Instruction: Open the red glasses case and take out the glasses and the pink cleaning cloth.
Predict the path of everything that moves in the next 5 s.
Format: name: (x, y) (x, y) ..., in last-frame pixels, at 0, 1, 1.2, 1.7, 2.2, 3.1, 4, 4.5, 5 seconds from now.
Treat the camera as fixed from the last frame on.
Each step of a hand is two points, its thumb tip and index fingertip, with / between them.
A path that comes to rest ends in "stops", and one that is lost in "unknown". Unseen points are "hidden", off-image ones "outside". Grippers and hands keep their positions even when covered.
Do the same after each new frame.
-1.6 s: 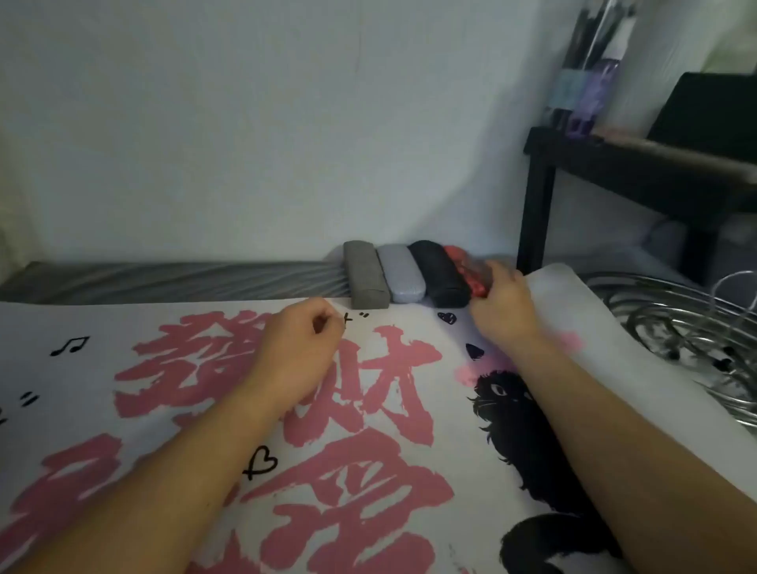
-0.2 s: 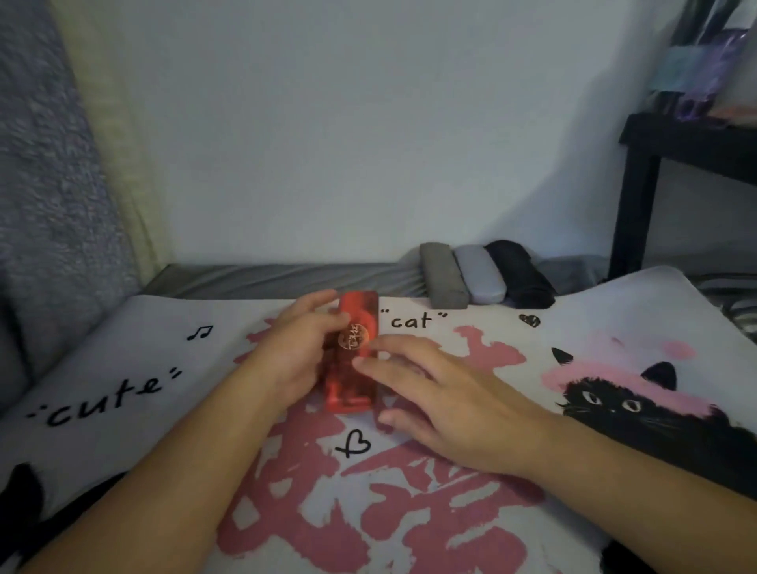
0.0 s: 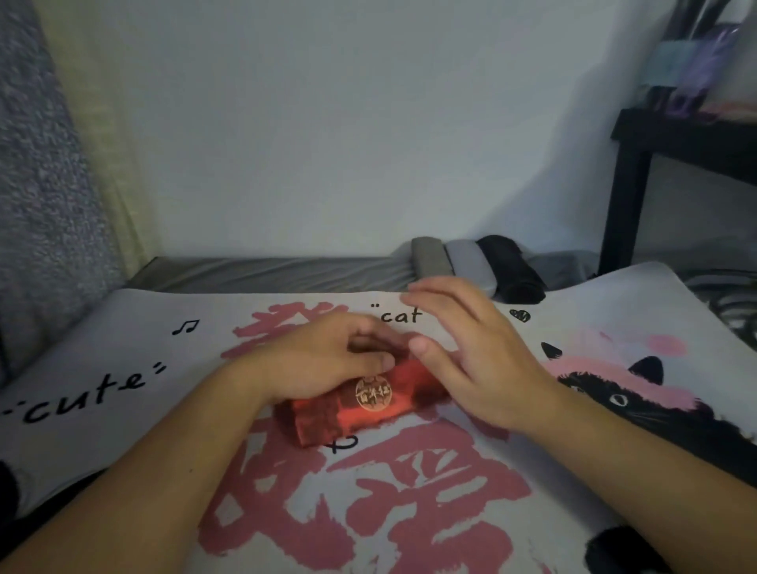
red glasses case: (371, 396) (404, 361) (406, 364) (383, 373) (405, 378) (410, 367) (413, 364) (416, 353) (389, 325)
left hand: (394, 361)/(406, 348) (383, 386)/(385, 333) (386, 389)/(387, 336) (407, 384)/(402, 337) (375, 399)/(379, 341) (386, 394)/(381, 322) (382, 392)/(390, 309) (382, 395)/(371, 285) (363, 358)/(332, 267)
right hand: (416, 331)/(405, 296) (416, 390)/(406, 319) (419, 395)/(403, 328) (436, 324)/(415, 312) (429, 401)/(410, 353) (431, 398)/(406, 332) (451, 375)/(426, 343) (447, 311)/(458, 344) (453, 329)/(440, 321)

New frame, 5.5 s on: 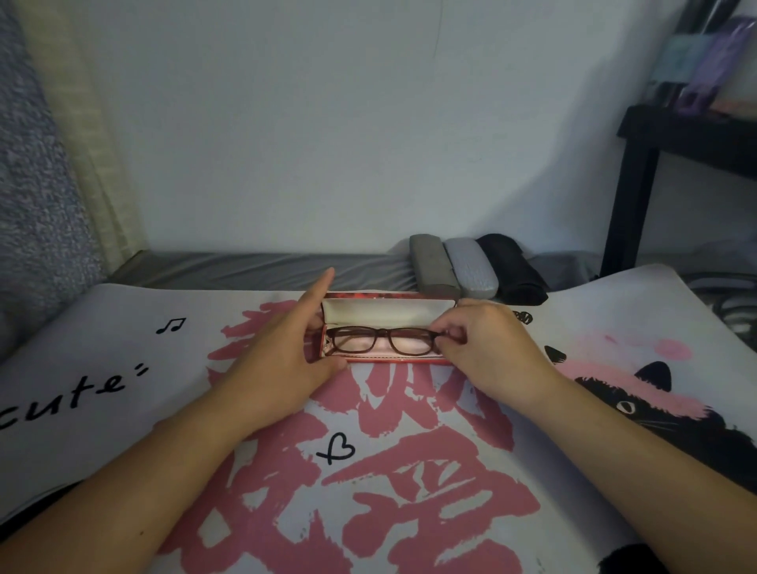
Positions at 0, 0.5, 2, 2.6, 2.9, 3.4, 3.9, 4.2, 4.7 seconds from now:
red glasses case: (388, 325) (392, 314) (398, 302) stops
brown-framed glasses: (383, 340) (445, 311) (398, 390) (405, 377) (405, 370) stops
pink cleaning cloth: (383, 348) (467, 325) hidden (560, 408) (552, 406) (550, 365) (454, 295) (444, 319) (415, 298)
left hand: (346, 359)/(329, 266) (363, 342)/(340, 258) (357, 389)/(364, 384) (338, 368)/(351, 376) (324, 370)/(354, 387) (311, 326)/(356, 309) (480, 339)/(446, 288) (436, 298)/(447, 293) (404, 262)/(419, 275)
right hand: (438, 337)/(425, 331) (478, 276)/(471, 272) (430, 363)/(412, 361) (473, 376)/(464, 372) (476, 365)/(463, 379) (503, 286)/(493, 292) (480, 276)/(483, 236) (461, 291)/(450, 257) (441, 297)/(439, 308)

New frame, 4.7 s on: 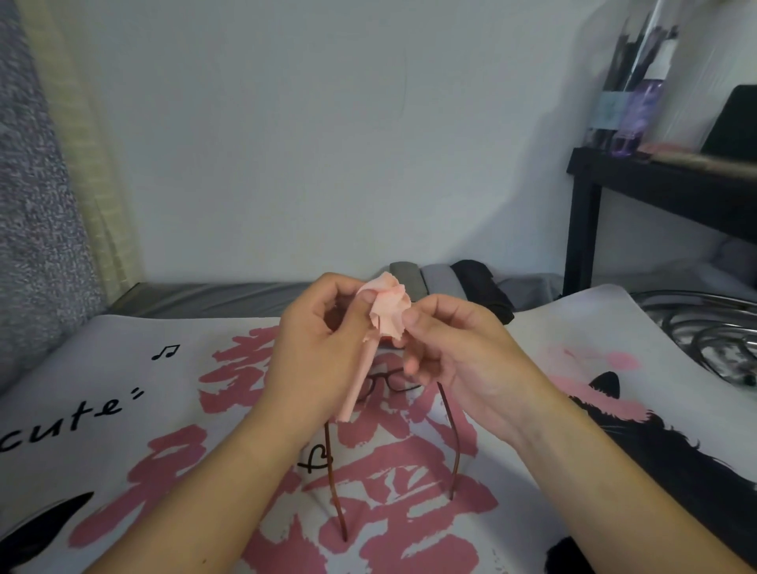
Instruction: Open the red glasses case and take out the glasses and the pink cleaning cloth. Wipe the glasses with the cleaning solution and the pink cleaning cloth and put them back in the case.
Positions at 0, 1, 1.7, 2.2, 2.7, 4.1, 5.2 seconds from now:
pink cleaning cloth: (381, 320) (458, 325) (531, 399) stops
purple spray bottle: (641, 109) (641, 109) (641, 109) (641, 109) (650, 75) (372, 343) (351, 349)
left hand: (370, 289)/(382, 299) (399, 312)/(400, 297) (317, 317)/(330, 311) (390, 216)/(412, 209) (407, 205)/(431, 202) (392, 362)/(385, 334) (368, 357)/(364, 324)
right hand: (402, 318)/(401, 328) (520, 252)/(560, 281) (527, 297)/(509, 288) (642, 95)/(663, 81) (634, 102)/(645, 104) (414, 300)/(412, 310) (374, 310)/(358, 298)

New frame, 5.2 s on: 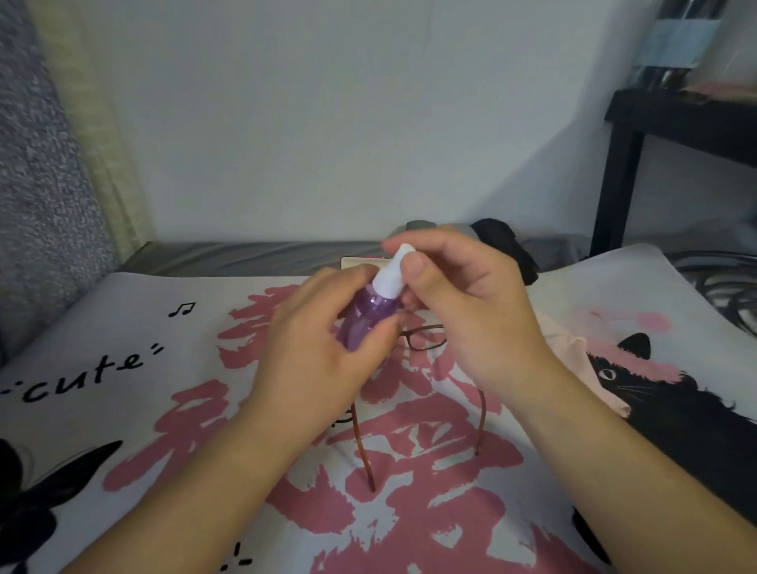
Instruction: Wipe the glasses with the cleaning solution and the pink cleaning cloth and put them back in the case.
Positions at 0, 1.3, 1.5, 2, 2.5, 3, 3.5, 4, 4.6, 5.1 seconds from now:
brown-framed glasses: (412, 338) (401, 341) (398, 343) (337, 275) (383, 283) (383, 272) (377, 271) (351, 239) (370, 266) (368, 267)
purple spray bottle: (373, 305) (517, 268) (528, 281) (506, 298) (424, 352) (419, 340) (462, 332) (423, 326) (409, 322) (450, 305)
left hand: (395, 311)/(390, 277) (342, 357)/(363, 347) (344, 354)/(358, 350) (288, 256)/(292, 249) (335, 287)/(339, 284) (334, 286)/(337, 285) (328, 291)/(330, 283) (301, 272)/(305, 268) (319, 294)/(330, 286) (319, 297)/(332, 289)
right hand: (404, 260)/(385, 248) (552, 194)/(497, 237) (563, 188)/(510, 258) (526, 193)/(487, 290) (406, 267)/(391, 352) (406, 278)/(406, 361) (457, 258)/(437, 320) (421, 257)/(411, 340) (414, 264)/(414, 340) (461, 243)/(435, 316)

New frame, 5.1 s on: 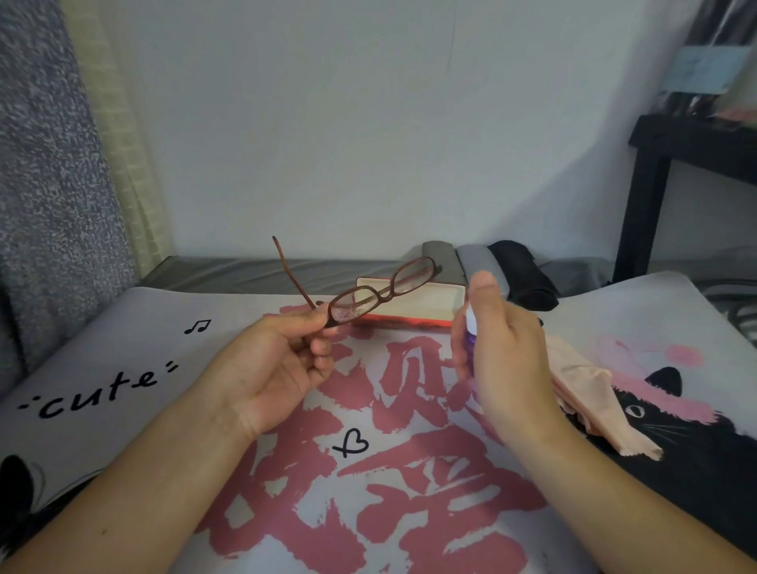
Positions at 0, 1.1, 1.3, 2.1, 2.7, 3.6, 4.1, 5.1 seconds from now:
brown-framed glasses: (384, 291) (434, 376) (433, 370) (426, 365) (401, 350) (421, 376) (422, 392) (441, 404)
pink cleaning cloth: (594, 395) (594, 395) (594, 395) (594, 395) (594, 395) (535, 361) (544, 408) (394, 388)
purple spray bottle: (471, 337) (629, 320) (611, 294) (514, 286) stops
left hand: (335, 322)/(348, 314) (378, 356)/(382, 352) (378, 350)/(381, 351) (372, 343)/(375, 340) (351, 328)/(357, 317) (368, 345)/(375, 328) (376, 355)/(385, 337) (392, 356)/(397, 348)
right hand: (484, 273)/(453, 345) (588, 318)/(600, 305) (572, 296)/(587, 288) (454, 351)/(444, 338) (488, 363)/(470, 349) (529, 326)/(528, 323) (527, 360)/(543, 354) (434, 316)/(433, 332)

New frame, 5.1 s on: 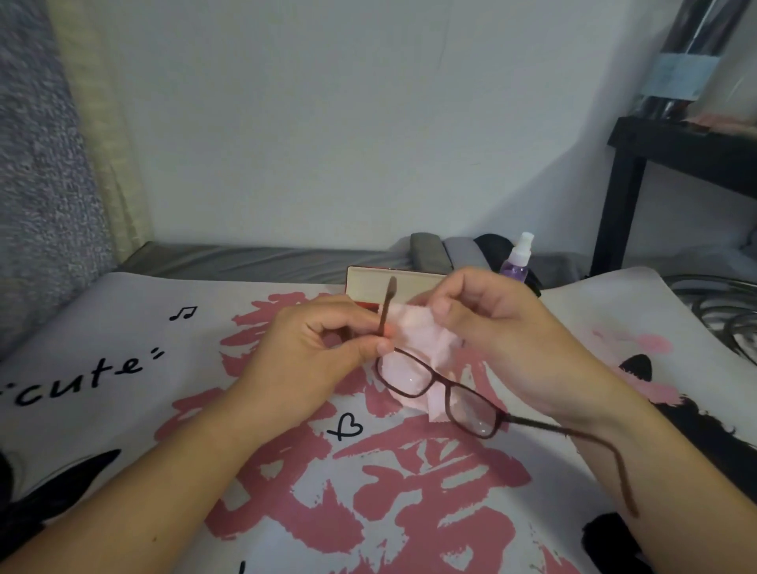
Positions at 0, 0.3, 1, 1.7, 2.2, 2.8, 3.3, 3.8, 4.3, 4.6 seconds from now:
brown-framed glasses: (438, 386) (435, 386) (426, 395) (419, 394) (435, 237) (427, 249) (426, 263) (432, 250) (431, 262) (426, 257)
pink cleaning cloth: (423, 355) (416, 383) (376, 394) (392, 406) (417, 143) (381, 188) (386, 177) (383, 175) (393, 177) (391, 170)
left hand: (389, 341)/(396, 332) (392, 341)/(398, 331) (379, 329)/(387, 316) (385, 332)/(394, 319) (412, 160)/(426, 142) (403, 183)/(407, 169) (411, 195)/(415, 179) (406, 179)/(408, 164) (405, 194)/(414, 184) (387, 184)/(402, 176)
right hand: (430, 302)/(430, 317) (424, 339)/(409, 358) (389, 376)/(400, 395) (374, 374)/(366, 369) (407, 223)/(378, 206) (387, 230)/(369, 227) (392, 241)/(369, 171) (390, 222)/(360, 174) (383, 229)/(362, 166) (380, 213)/(355, 167)

